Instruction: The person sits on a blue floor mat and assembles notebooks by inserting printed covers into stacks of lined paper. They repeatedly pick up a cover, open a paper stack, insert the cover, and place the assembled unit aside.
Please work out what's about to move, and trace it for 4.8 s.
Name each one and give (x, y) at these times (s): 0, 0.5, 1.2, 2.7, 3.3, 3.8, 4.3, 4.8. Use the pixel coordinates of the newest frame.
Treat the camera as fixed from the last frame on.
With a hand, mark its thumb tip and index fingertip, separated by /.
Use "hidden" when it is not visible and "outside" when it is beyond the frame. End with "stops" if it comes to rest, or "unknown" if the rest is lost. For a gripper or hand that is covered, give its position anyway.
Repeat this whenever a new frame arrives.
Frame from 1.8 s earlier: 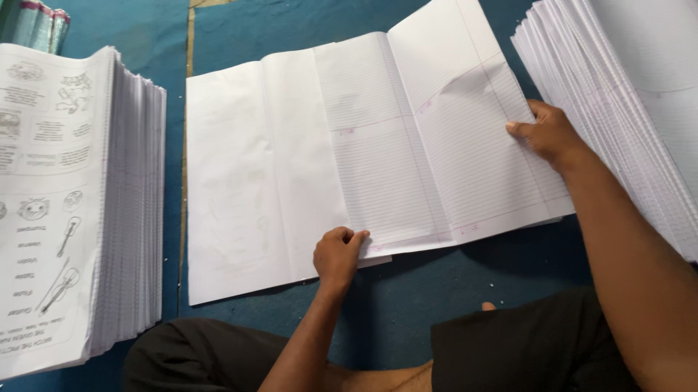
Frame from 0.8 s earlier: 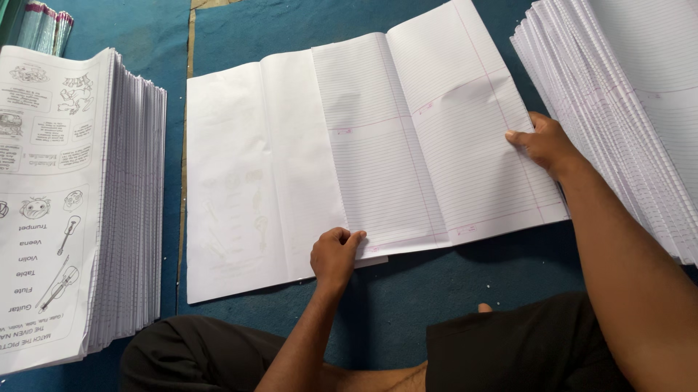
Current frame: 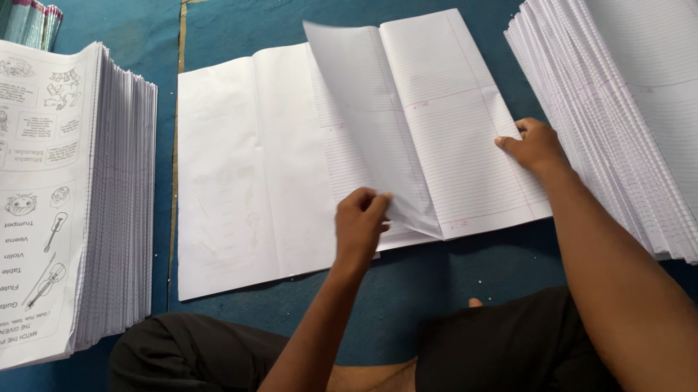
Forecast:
bundle of lined paper: (412, 128) (439, 123) (457, 122) (450, 124) (446, 126) (406, 120) (328, 140) (318, 151)
left hand: (386, 194)/(387, 202) (494, 169)/(483, 177) (438, 206)/(436, 209) (441, 214)/(435, 209) (426, 215)/(423, 208) (396, 231)/(396, 232) (274, 234)/(277, 234) (205, 245)/(184, 245)
right hand: (497, 143)/(519, 128) (478, 109)/(491, 148) (520, 163)/(533, 153) (486, 196)/(513, 166) (478, 171)/(491, 168) (444, 164)/(443, 154) (370, 186)/(367, 176) (357, 198)/(356, 190)

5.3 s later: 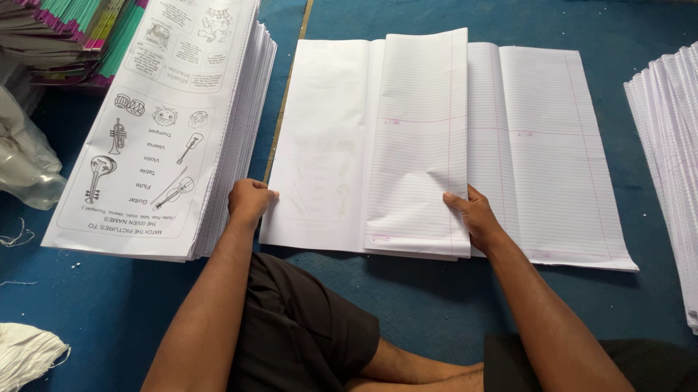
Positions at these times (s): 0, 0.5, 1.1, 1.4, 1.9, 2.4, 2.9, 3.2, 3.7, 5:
left hand: (276, 195)/(268, 193) (284, 186)/(275, 192) (293, 195)/(271, 188) (289, 194)/(267, 184) (283, 198)/(270, 190) (283, 186)/(264, 180) (281, 178)/(284, 185) (276, 177)/(278, 184) (293, 171)/(293, 180) (300, 176)/(299, 175)
right hand: (445, 194)/(441, 188) (444, 195)/(442, 189) (444, 195)/(442, 189) (443, 196)/(442, 189) (443, 195)/(442, 189) (442, 195)/(441, 190) (441, 195)/(440, 188) (440, 196)/(440, 187) (387, 195)/(398, 178) (336, 198)/(344, 206)

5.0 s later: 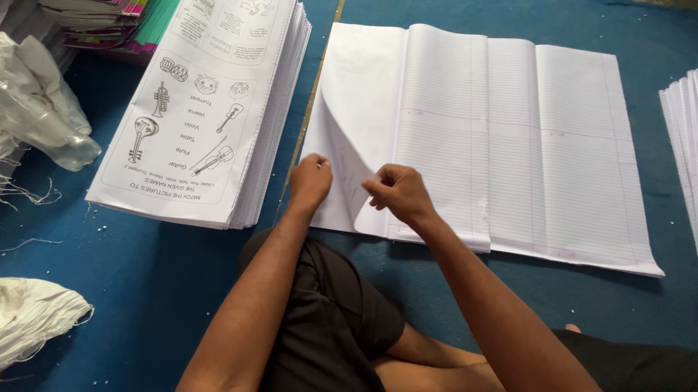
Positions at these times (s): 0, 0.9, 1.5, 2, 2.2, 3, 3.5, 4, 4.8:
printed cover sheet with instrument drawings: (382, 133) (445, 127) (445, 134) (444, 131) (440, 132) (422, 116) (414, 134) (420, 138) (453, 63)
left hand: (328, 159)/(326, 159) (392, 182)/(387, 187) (400, 193)/(391, 189) (413, 186)/(412, 185) (405, 177)/(405, 176) (371, 153)/(379, 156) (370, 171)/(370, 172) (379, 188)/(376, 188) (400, 69)/(404, 60)
right hand: (367, 182)/(374, 191) (479, 233)/(486, 237) (475, 205)/(494, 200) (479, 197)/(486, 201) (480, 184)/(483, 201) (479, 133)/(444, 154) (472, 134)/(433, 154) (439, 163)/(442, 152) (478, 119)/(483, 97)

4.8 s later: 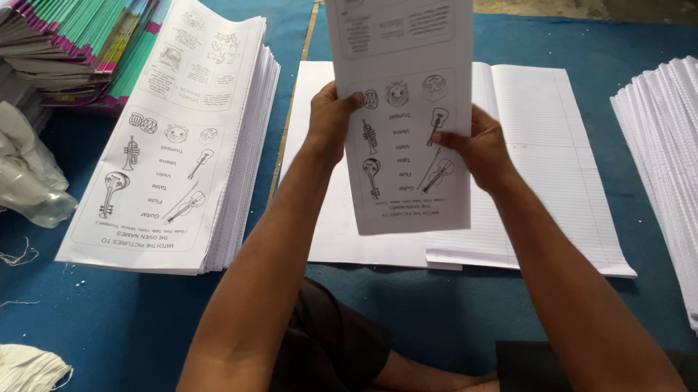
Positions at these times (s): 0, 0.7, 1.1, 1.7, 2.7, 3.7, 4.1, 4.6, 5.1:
printed cover sheet with instrument drawings: (406, 87) (433, 79) (432, 80) (428, 84) (249, 90) (195, 127) (190, 123) (191, 122) (191, 106)
left hand: (360, 96)/(363, 87) (384, 121)/(387, 113) (381, 124)/(388, 121) (378, 145)/(383, 141) (210, 129)/(212, 124) (167, 153)/(129, 130) (152, 143)/(153, 151) (154, 146)/(153, 152) (205, 117)/(167, 80)
right hand: (433, 136)/(436, 115) (463, 109)/(472, 77) (461, 106)/(467, 88) (446, 141)/(441, 130) (289, 145)/(289, 136) (238, 169)/(249, 143) (226, 161)/(272, 131) (225, 161)/(272, 132) (269, 136)/(290, 136)

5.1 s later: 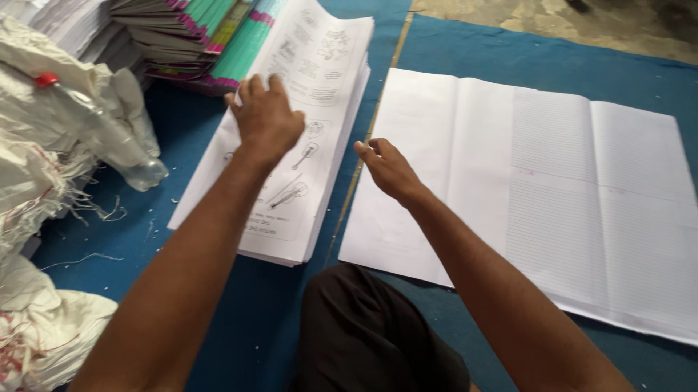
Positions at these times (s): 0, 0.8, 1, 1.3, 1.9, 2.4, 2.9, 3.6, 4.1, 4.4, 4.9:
left hand: (297, 115)/(269, 73) (472, 221)/(469, 213) (488, 235)/(483, 223) (494, 239)/(489, 225) (496, 249)/(491, 239) (486, 257)/(488, 248) (484, 258)/(487, 248) (493, 248)/(495, 247) (513, 261)/(517, 255) (509, 254)/(505, 260) (525, 254)/(518, 264)
right hand: (358, 144)/(373, 146) (507, 224)/(515, 231) (511, 235)/(525, 239) (507, 238)/(526, 241) (514, 236)/(528, 243) (509, 276)/(524, 276) (508, 284)/(521, 282) (523, 271)/(529, 270) (536, 265)/(532, 266) (531, 271)/(535, 274) (538, 258)/(532, 269)

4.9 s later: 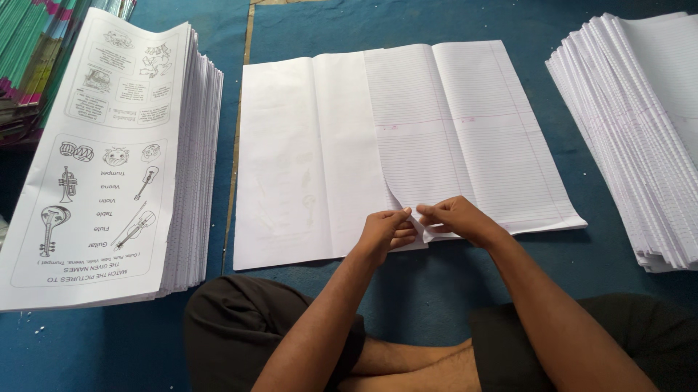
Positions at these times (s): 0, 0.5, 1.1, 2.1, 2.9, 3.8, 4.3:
left hand: (407, 209)/(409, 219) (408, 209)/(410, 218) (407, 211)/(411, 219) (407, 210)/(413, 218) (406, 213)/(414, 218) (425, 208)/(418, 209) (404, 172)/(400, 192)
right hand: (420, 209)/(423, 219) (421, 219)/(425, 222) (418, 222)/(418, 224) (417, 221)/(421, 224) (421, 215)/(423, 225) (453, 183)/(454, 196) (461, 184)/(469, 190)

